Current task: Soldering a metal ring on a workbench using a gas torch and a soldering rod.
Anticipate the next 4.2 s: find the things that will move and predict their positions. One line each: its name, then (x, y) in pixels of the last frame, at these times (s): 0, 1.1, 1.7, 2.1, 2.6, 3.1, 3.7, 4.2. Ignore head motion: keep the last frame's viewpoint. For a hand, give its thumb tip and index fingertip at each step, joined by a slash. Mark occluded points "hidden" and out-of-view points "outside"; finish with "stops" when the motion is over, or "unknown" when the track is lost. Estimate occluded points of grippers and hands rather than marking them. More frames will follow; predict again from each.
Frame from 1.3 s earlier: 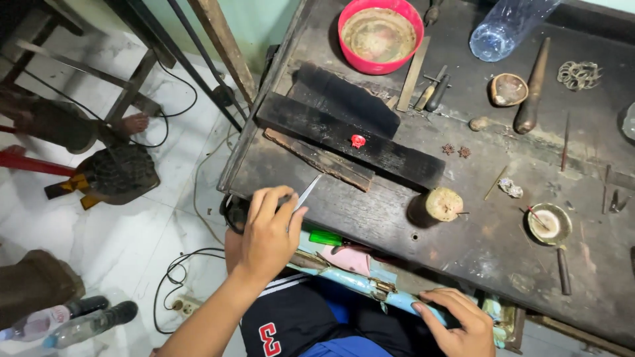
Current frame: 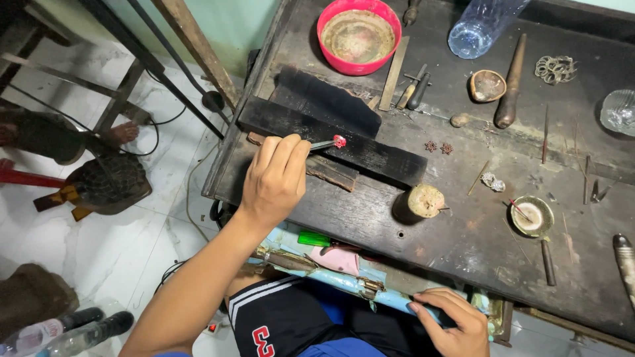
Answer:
metal tweezers: (319, 146) (376, 141) hidden hidden hidden (407, 162) (416, 165) (417, 161)
ornate metal ring: (339, 142) (395, 139) (388, 170) (390, 180) (397, 187) (425, 173) stops
left hand: (298, 147)/(305, 146) (367, 149)/(368, 146) (389, 188)/(394, 177) (384, 190)/(398, 173) (390, 185)/(397, 185) (361, 168)/(383, 166) (385, 178)/(396, 170) (384, 180)/(400, 169)

